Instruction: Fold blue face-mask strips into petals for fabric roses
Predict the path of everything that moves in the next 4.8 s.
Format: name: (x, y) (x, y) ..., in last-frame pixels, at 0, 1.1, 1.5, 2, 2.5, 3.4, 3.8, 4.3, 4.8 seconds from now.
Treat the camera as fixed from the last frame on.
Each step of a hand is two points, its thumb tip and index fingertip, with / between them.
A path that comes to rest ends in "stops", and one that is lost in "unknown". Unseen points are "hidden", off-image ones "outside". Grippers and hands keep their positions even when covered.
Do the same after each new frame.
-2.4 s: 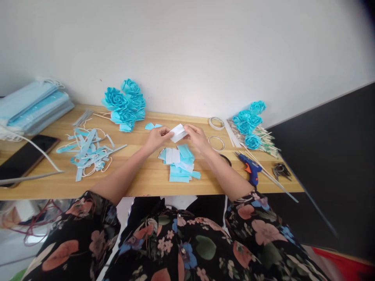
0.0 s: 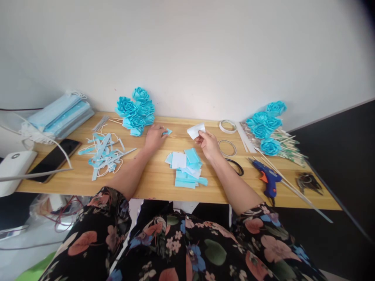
white and blue mask piece: (196, 130) (197, 131) (196, 131) (196, 132) (196, 131) (189, 132) (181, 132) stops
small folded blue petal: (161, 128) (160, 135) (160, 137) (158, 130) (158, 131) stops
left hand: (167, 134)/(168, 133) (154, 132)/(157, 124) (159, 138)/(162, 136) (158, 132)/(159, 129) (167, 136)/(168, 132) (190, 129)/(186, 132) (183, 127)/(180, 131) (189, 133)/(184, 130) (187, 135)/(184, 126)
right hand: (198, 131)/(199, 133) (199, 131)/(199, 133) (198, 131)/(199, 133) (198, 132)/(199, 133) (197, 131)/(199, 134) (191, 135)/(190, 135) (192, 137)/(191, 127) (191, 139)/(187, 137) (190, 138)/(188, 138)

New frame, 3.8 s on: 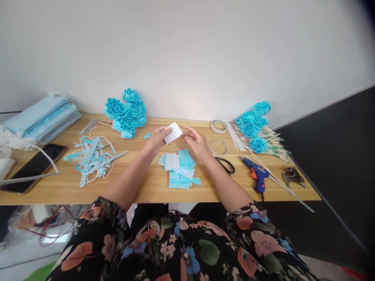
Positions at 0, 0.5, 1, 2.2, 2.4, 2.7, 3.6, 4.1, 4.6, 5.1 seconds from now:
white and blue mask piece: (172, 133) (174, 135) (174, 134) (177, 134) (178, 136) (181, 131) (177, 131) (182, 135) (182, 133) (177, 131)
left hand: (174, 128)/(172, 132) (181, 134)/(176, 131) (179, 135)/(176, 127) (179, 137)/(177, 125) (180, 138)/(178, 125) (181, 135)/(179, 128) (176, 128)/(174, 134) (180, 133)/(174, 140) (180, 132)/(178, 140) (178, 131)/(175, 136)
right hand: (184, 137)/(182, 128) (184, 140)/(179, 138) (182, 139)/(180, 138) (183, 137)/(183, 127) (181, 138)/(180, 128) (182, 137)/(181, 128) (200, 125)/(197, 119) (180, 140)/(179, 127) (181, 140)/(181, 126) (190, 136)/(188, 120)

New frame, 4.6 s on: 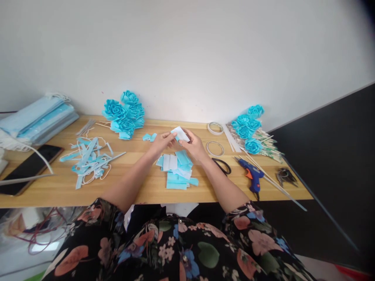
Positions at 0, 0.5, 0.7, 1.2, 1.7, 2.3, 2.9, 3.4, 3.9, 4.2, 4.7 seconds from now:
right hand: (178, 141)/(179, 127) (188, 138)/(186, 122) (186, 140)/(180, 129) (182, 140)/(175, 139) (181, 138)/(181, 139) (179, 142)/(177, 130) (178, 141)/(176, 141) (181, 138)/(181, 139) (182, 137)/(183, 137) (183, 136)/(183, 138) (182, 137)/(179, 137)

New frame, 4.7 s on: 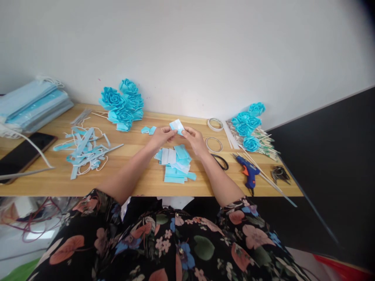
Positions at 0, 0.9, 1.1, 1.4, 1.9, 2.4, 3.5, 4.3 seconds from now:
white and blue mask piece: (177, 126) (182, 132) (183, 134) (182, 134) (177, 127) (173, 124) stops
left hand: (179, 130)/(174, 136) (181, 133)/(177, 137) (182, 134)/(178, 138) (182, 132)/(178, 137) (176, 127)/(174, 130) stops
right hand: (182, 131)/(179, 131) (181, 131)/(182, 133) (182, 131)/(183, 133) (183, 131)/(183, 133) (186, 128)/(187, 125) (177, 136)/(179, 128) stops

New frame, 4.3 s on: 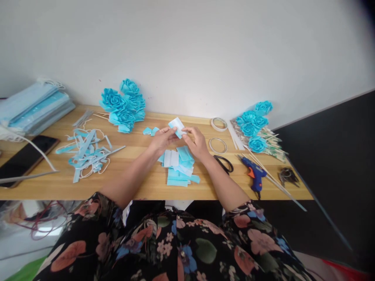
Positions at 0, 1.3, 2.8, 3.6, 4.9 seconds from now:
white and blue mask piece: (177, 127) (181, 129) (182, 133) (177, 128) (180, 129)
left hand: (179, 127)/(177, 131) (182, 131)/(179, 135) (182, 133)/(180, 138) (179, 129)/(178, 131) (183, 132)/(180, 135)
right hand: (184, 136)/(182, 132) (182, 135)/(185, 127) (187, 131)/(186, 124) (183, 137)/(175, 134) (184, 133)/(184, 128)

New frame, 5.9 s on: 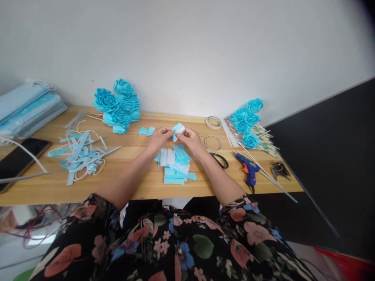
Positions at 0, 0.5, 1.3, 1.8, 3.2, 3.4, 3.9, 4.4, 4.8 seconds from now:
left hand: (177, 130)/(174, 134) (178, 132)/(175, 136) (178, 131)/(175, 133) (178, 130)/(174, 134) (178, 132)/(174, 137) (180, 133)/(176, 138) (179, 130)/(176, 137) (182, 136)/(177, 141) (180, 134)/(175, 140)

